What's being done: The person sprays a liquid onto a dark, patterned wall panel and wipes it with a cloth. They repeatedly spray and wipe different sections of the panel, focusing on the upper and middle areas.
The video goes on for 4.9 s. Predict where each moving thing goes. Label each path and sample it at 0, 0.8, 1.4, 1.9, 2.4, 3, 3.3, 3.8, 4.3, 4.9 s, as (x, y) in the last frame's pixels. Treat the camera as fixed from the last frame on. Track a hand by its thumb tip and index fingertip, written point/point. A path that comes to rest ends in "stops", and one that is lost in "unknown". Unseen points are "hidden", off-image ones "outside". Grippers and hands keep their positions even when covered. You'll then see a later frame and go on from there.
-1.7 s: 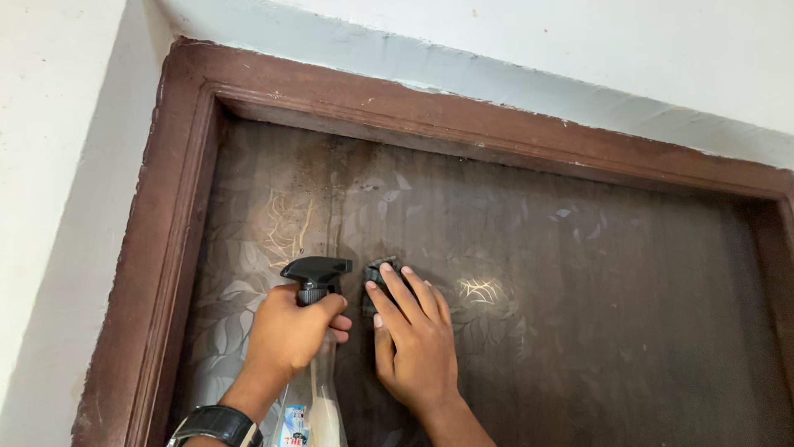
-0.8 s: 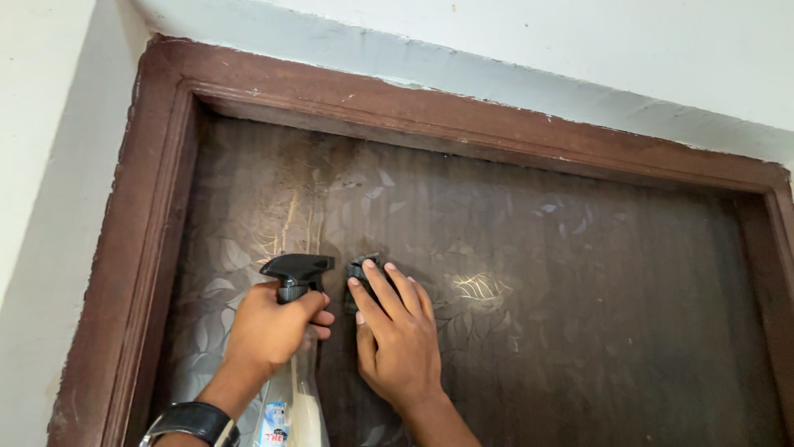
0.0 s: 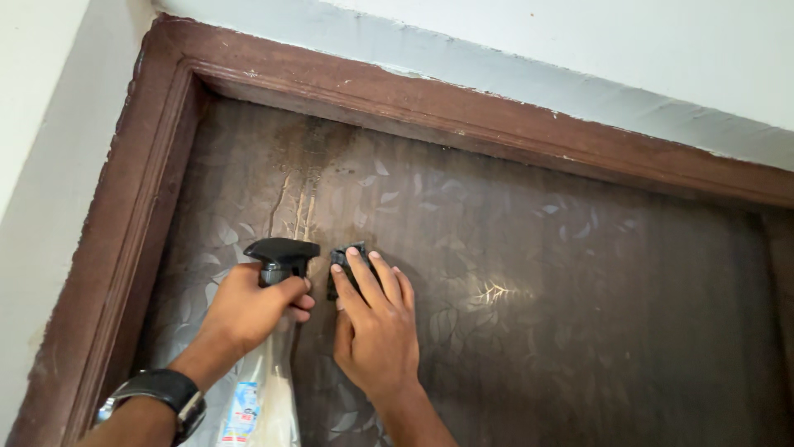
clear spray bottle with black trigger: (272, 341) (87, 271) (27, 235) (89, 305) (85, 298) (84, 293) (86, 289) (92, 289) (94, 283) (101, 282)
small dark scrubbing cloth: (349, 264) (306, 209) (271, 154) (256, 134) (218, 149) (168, 107) (162, 118) (180, 110) (213, 128) (214, 121)
left hand: (301, 280)/(302, 276) (153, 177)/(160, 189) (69, 136)/(78, 167) (132, 243)/(128, 254) (128, 245)/(134, 259) (123, 254)/(133, 258) (126, 252)/(139, 263) (127, 257)/(138, 261) (132, 261)/(144, 261) (137, 266)/(145, 269)
right hand: (347, 307)/(339, 266) (298, 243)/(294, 210) (271, 186)/(263, 150) (255, 173)/(249, 131) (226, 185)/(213, 147) (185, 145)/(159, 109) (179, 157)/(155, 117) (192, 142)/(174, 110) (211, 161)/(208, 121) (218, 156)/(216, 120)

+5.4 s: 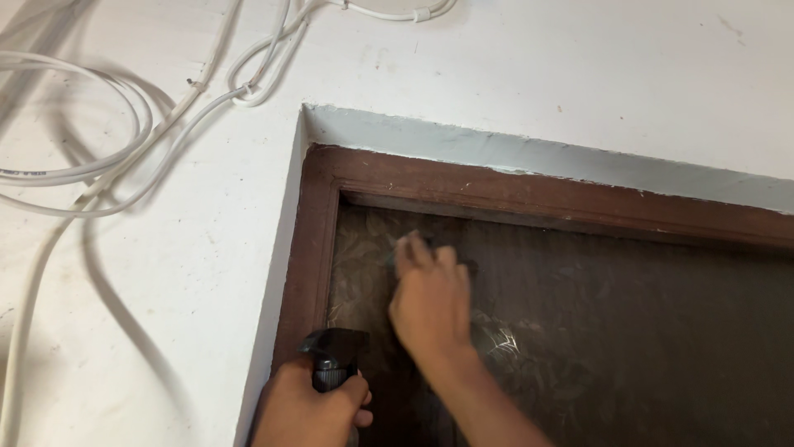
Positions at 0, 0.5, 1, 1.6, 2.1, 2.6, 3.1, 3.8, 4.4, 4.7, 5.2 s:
clear spray bottle with black trigger: (330, 404) (326, 401) (326, 399) (335, 386) (332, 386) (333, 385) (335, 379) (325, 391) (315, 393) (332, 399) (415, 385)
small dark scrubbing cloth: (408, 250) (346, 257) (401, 240) (435, 247) (455, 236) (472, 255) (482, 245) (481, 255) (522, 248) (500, 257) (515, 248)
left hand: (359, 378)/(354, 379) (356, 374)/(353, 381) (358, 374)/(349, 373) (358, 385)/(350, 375) (359, 382)/(348, 376) (362, 381)/(353, 371) (361, 384)/(355, 366) (355, 370)/(341, 357) (346, 381)/(330, 372) (353, 364)/(343, 364) (428, 308)/(424, 305)
right hand: (411, 281)/(403, 240) (366, 283)/(342, 264) (418, 275)/(395, 233) (448, 282)/(432, 234) (466, 277)/(454, 229) (480, 283)/(466, 237) (490, 276)/(481, 238) (492, 284)/(475, 246) (528, 275)/(517, 238) (516, 284)/(496, 245) (522, 274)/(507, 237)

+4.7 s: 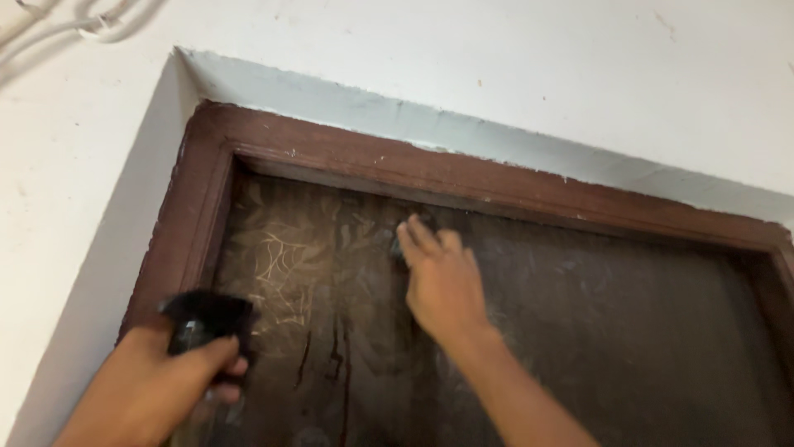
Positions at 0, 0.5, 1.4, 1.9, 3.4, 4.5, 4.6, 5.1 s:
clear spray bottle with black trigger: (198, 380) (296, 367) (289, 350) (289, 349) (285, 342) stops
small dark scrubbing cloth: (409, 238) (425, 231) (423, 227) (448, 240) (473, 232) (504, 263) (479, 254) (480, 245)
left hand: (228, 343)/(222, 343) (320, 287)/(321, 284) (313, 284)/(314, 299) (310, 281)/(310, 293) (309, 284)/(307, 298) stops
right hand: (422, 268)/(406, 226) (430, 258)/(418, 218) (429, 250)/(419, 214) (445, 262)/(443, 230) (467, 239)/(471, 224) (510, 272)/(497, 253) (483, 267)/(477, 250) (481, 254)/(480, 238)

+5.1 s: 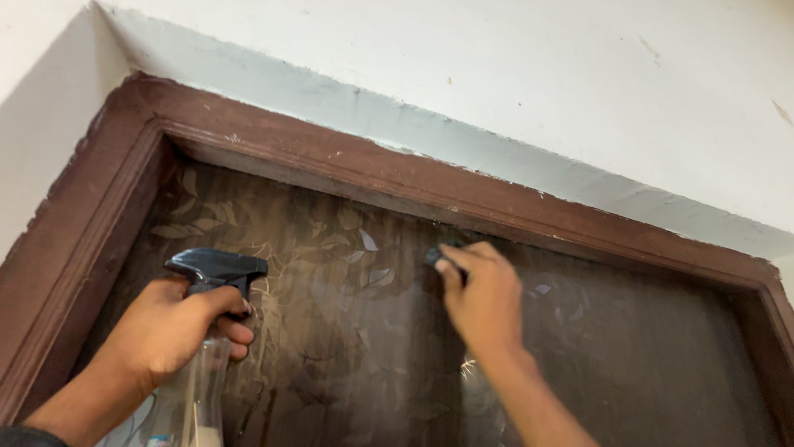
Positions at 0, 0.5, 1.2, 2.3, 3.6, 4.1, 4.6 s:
clear spray bottle with black trigger: (201, 358) (191, 358) (201, 356) (427, 370) (427, 365) stops
small dark scrubbing cloth: (445, 258) (480, 250) (509, 288) (515, 248) (523, 283) (521, 276) (541, 271)
left hand: (236, 297)/(237, 306) (232, 296)/(231, 308) (230, 303)/(236, 320) (449, 317)/(438, 329) (449, 313)/(443, 327) (443, 318)/(435, 330) (442, 317)/(436, 328)
right hand: (446, 268)/(446, 250) (488, 265)/(476, 247) (511, 291)/(500, 280) (516, 253)/(517, 239) (525, 295)/(523, 275) (523, 291)/(519, 271) (541, 282)/(540, 263)

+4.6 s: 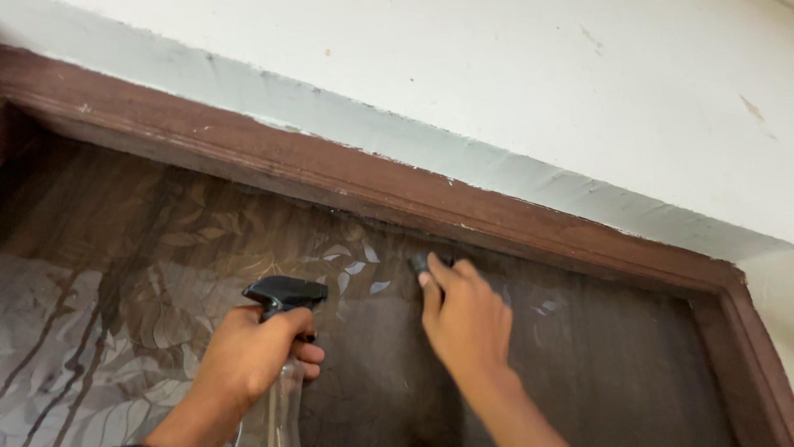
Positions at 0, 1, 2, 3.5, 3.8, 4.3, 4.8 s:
clear spray bottle with black trigger: (277, 371) (274, 371) (270, 371) (263, 376) (317, 379) (459, 380) (459, 381)
small dark scrubbing cloth: (431, 267) (462, 264) (489, 266) (547, 271) (529, 290) (544, 282) (536, 279)
left hand: (301, 318)/(303, 331) (300, 317)/(300, 334) (300, 314)/(302, 333) (288, 321)/(296, 337) (352, 319)/(353, 340) (481, 325)/(475, 341) (482, 330)/(471, 346)
right hand: (427, 279)/(432, 259) (461, 279)/(463, 260) (488, 274)/(491, 257) (548, 285)/(550, 267) (529, 304)/(527, 285) (547, 294)/(543, 275) (538, 292)/(535, 273)

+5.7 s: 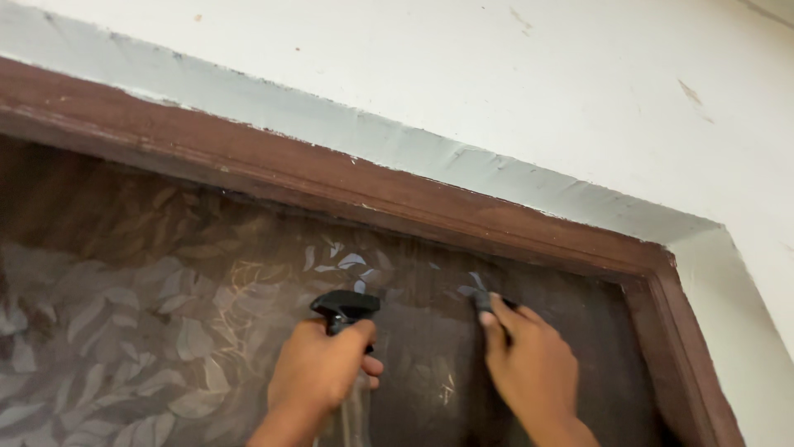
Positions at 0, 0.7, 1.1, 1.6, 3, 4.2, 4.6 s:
clear spray bottle with black trigger: (344, 379) (333, 390) (334, 392) (332, 387) stops
small dark scrubbing cloth: (493, 305) (495, 280) (502, 298) (516, 298) (524, 288) (545, 312) (567, 322)
left hand: (367, 325)/(365, 340) (361, 329)/(360, 346) (359, 331)/(359, 349) (357, 333)/(361, 353) (359, 328)/(360, 349) (357, 337)/(356, 353) (359, 336)/(360, 353)
right hand: (487, 313)/(494, 292) (498, 292)/(499, 273) (501, 309)/(503, 288) (515, 311)/(515, 290) (522, 293)/(521, 276) (548, 326)/(550, 307) (566, 331)/(565, 309)

